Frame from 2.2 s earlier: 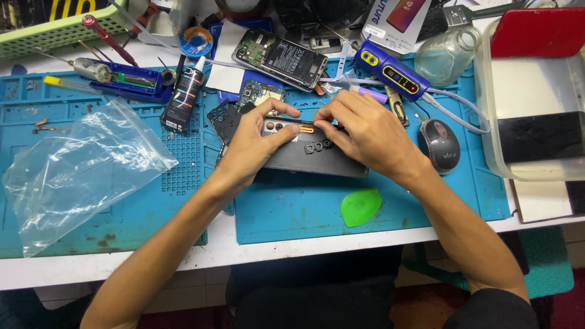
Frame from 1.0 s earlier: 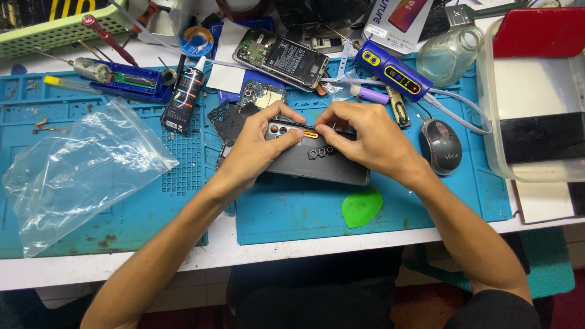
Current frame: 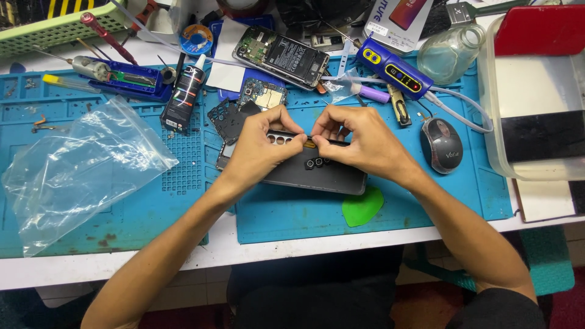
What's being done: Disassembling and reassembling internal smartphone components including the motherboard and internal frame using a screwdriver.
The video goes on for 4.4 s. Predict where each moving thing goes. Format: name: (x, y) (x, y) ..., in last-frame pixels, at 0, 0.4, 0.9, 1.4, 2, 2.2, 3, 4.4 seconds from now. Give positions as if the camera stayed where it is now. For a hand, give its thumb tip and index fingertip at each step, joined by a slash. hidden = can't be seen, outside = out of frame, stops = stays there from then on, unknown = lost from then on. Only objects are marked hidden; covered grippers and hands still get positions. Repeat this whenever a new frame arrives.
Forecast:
dark grey phone back cover: (313, 165) (313, 157) (314, 154) (315, 154) (313, 153) (314, 155) (315, 153) (307, 156)
small black three-lens camera bezel: (317, 163) (318, 154) (325, 172) stops
small orange flex cable: (310, 143) (307, 136) (313, 135) (309, 133) (304, 133) (303, 135) (299, 144) (304, 135)
left hand: (309, 138)/(302, 132) (302, 130)/(300, 126) (305, 131)/(301, 125) (301, 128)/(302, 121) (296, 127)/(300, 117) (298, 130)/(303, 120) (293, 129)/(298, 120) (299, 130)/(306, 120)
right hand: (312, 141)/(315, 136) (320, 119)/(315, 126) (322, 132)/(316, 126) (319, 127)/(318, 124) (314, 126)/(312, 123) (313, 130)/(315, 127) (320, 121)/(319, 114) (316, 128)/(320, 130)

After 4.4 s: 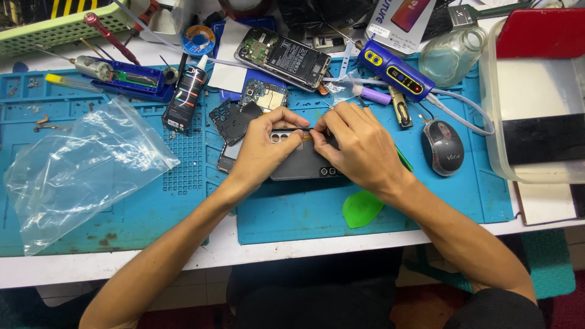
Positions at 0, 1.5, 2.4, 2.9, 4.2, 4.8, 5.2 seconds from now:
right hand: (318, 129)/(322, 131) (315, 128)/(313, 124) (319, 120)/(317, 118) (316, 121)/(316, 121) (316, 123)/(319, 124) (325, 116)/(317, 121) (314, 128)/(315, 127)

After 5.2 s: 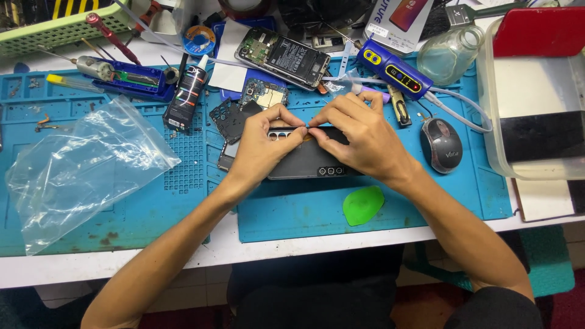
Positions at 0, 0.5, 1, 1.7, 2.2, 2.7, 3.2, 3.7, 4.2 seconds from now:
right hand: (313, 127)/(314, 125) (314, 124)/(321, 128) (321, 113)/(312, 115) (316, 125)/(313, 128) (318, 124)/(315, 126) (316, 123)/(312, 126) (328, 109)/(321, 109) (317, 122)/(315, 126) (315, 126)/(319, 129)

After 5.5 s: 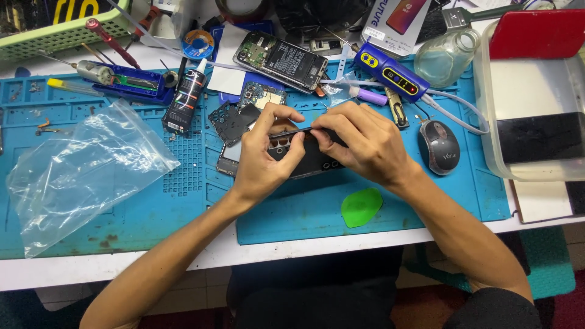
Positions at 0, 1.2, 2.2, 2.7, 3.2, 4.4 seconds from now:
dark grey phone back cover: (311, 154) (292, 122) (312, 109) (325, 177) (317, 178) (322, 168)
small black three-lens camera bezel: (331, 164) (308, 140) (311, 162) hidden hidden hidden
black plastic motherboard cover: (229, 122) (229, 122) (236, 120) (239, 120) (227, 101) (359, 64)
opened phone body with orange ribbon cable: (260, 98) (260, 98) (260, 98) (260, 98) (260, 98) (253, 131)
small orange flex cable: hidden (281, 107) (299, 152) (307, 172) (303, 170) (304, 167)
left hand: (301, 131)/(302, 118) (263, 116)/(266, 88) (273, 103)/(272, 64) (250, 149)/(246, 91) (219, 120)/(238, 86) (261, 123)/(235, 83)
right hand: (314, 126)/(313, 122) (311, 140)/(318, 137) (331, 103)/(336, 92) (316, 140)/(319, 134) (312, 139)/(318, 130) (357, 79)/(376, 49)

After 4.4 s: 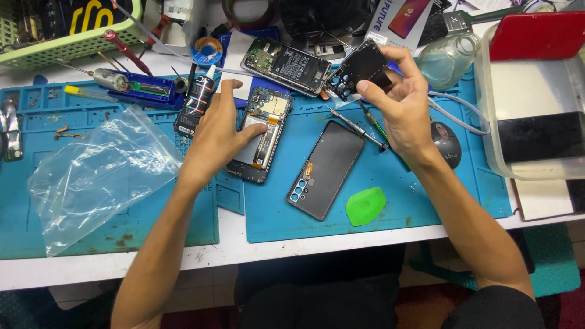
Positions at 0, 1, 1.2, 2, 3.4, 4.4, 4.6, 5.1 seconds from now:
black plastic motherboard cover: (360, 71) (354, 63) (338, 77) (329, 79) (318, 96) (299, 113) (312, 125) (319, 134)
opened phone body with orange ribbon cable: (260, 134) (263, 125) (268, 121) (291, 138) (287, 140) (293, 148) (298, 157) (304, 166)
left hand: (267, 126)/(242, 89) (269, 102)/(262, 92) (271, 100)/(269, 85) (289, 124)/(300, 106) (287, 122)/(295, 107) (270, 118)/(275, 96) (282, 118)/(295, 98) (317, 137)/(331, 136)
right hand: (359, 84)/(377, 56) (363, 81)/(366, 79) (350, 89)/(347, 84) (352, 88)/(347, 85) (341, 100)/(339, 94) (322, 121)/(328, 108) (326, 109)/(322, 103) (323, 119)/(324, 129)

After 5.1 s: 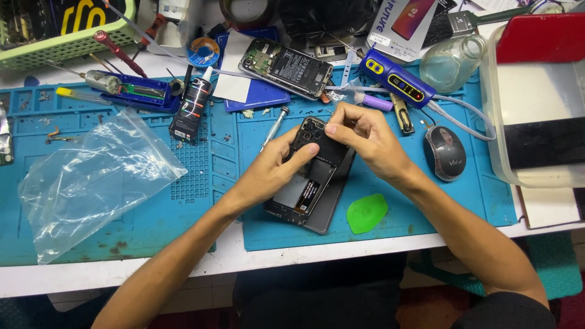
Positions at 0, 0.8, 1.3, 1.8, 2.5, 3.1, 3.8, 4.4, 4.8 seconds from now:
black plastic motherboard cover: (322, 142) (319, 136) (309, 129) (311, 126) (276, 106) (286, 108) (284, 108) (293, 116) (297, 117)
opened phone body with orange ribbon cable: (306, 175) (302, 174) (298, 169) (304, 166) (276, 144) (284, 155) (282, 154) (285, 157) (288, 160)
silver precision screwdriver: (273, 131) (273, 131) hidden hidden (349, 127) (330, 138) (332, 134) (367, 103) (357, 111)
left hand: (319, 145)/(334, 144) (293, 134)/(320, 136) (307, 133)/(315, 123) (312, 137)/(318, 120) (272, 116)/(264, 71) (303, 132)/(305, 122) (298, 127)/(301, 124) (299, 123)/(304, 124) (301, 127)/(309, 128)
right hand: (325, 126)/(326, 136) (329, 126)/(335, 140) (331, 123)/(346, 149) (327, 134)/(342, 146) (347, 129)/(342, 114) (316, 134)/(306, 121) (321, 133)/(326, 122) (356, 103)/(349, 88) (353, 111)/(367, 101)

